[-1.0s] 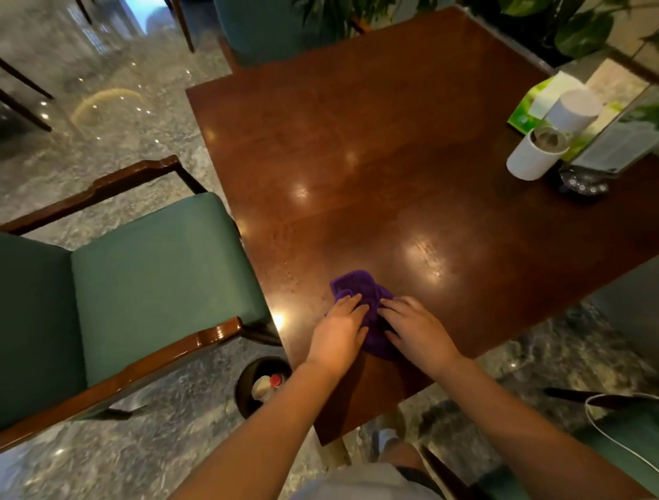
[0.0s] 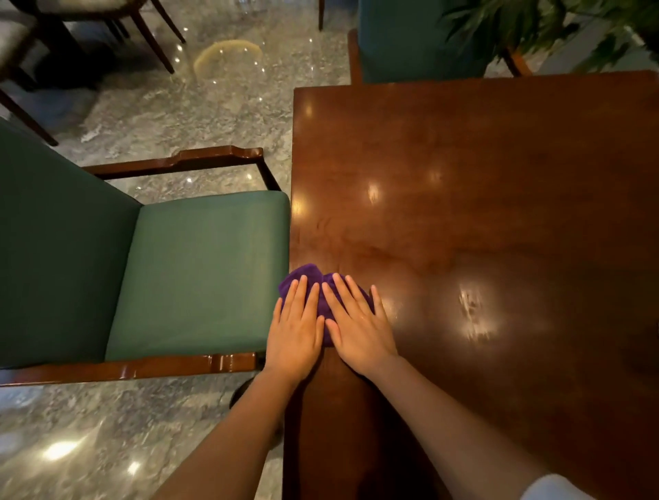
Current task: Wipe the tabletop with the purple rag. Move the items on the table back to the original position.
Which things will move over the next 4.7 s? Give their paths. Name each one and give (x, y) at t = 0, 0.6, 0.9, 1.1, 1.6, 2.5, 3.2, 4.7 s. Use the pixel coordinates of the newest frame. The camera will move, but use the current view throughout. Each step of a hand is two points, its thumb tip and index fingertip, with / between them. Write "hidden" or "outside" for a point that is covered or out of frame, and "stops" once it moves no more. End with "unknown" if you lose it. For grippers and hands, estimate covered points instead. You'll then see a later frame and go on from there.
purple rag: (321, 297) (319, 244) (323, 254) stops
white and clear lidded cup: outside outside outside outside outside outside (536, 287) (502, 260)
left hand: (319, 312)/(312, 282) (324, 258)/(315, 228) (366, 301)/(352, 289) (428, 347)/(410, 329) (590, 406)/(559, 367) (586, 437)/(545, 384) stops
right hand: (329, 315)/(331, 287) (333, 262)/(330, 233) (395, 297)/(397, 280) (470, 349)/(469, 330) outside outside (560, 284)/(546, 246) outside

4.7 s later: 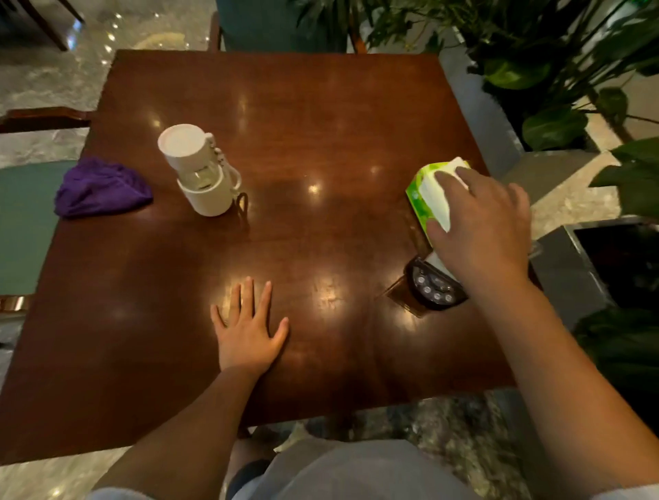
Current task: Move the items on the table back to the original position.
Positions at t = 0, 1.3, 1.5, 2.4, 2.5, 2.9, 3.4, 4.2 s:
acrylic menu stand with black base: (449, 270) (300, 189) (275, 169) (252, 164) stops
green tissue pack: (436, 196) (436, 196) (436, 196) (436, 196) (436, 196) (436, 196) (454, 205) (443, 203)
right hand: (432, 217)/(442, 172) (300, 130)/(281, 124) (267, 105)/(246, 101) (229, 155)/(223, 103) (243, 155)/(237, 102) (378, 200)/(388, 155) (432, 224)/(457, 182) (439, 223)/(447, 180)

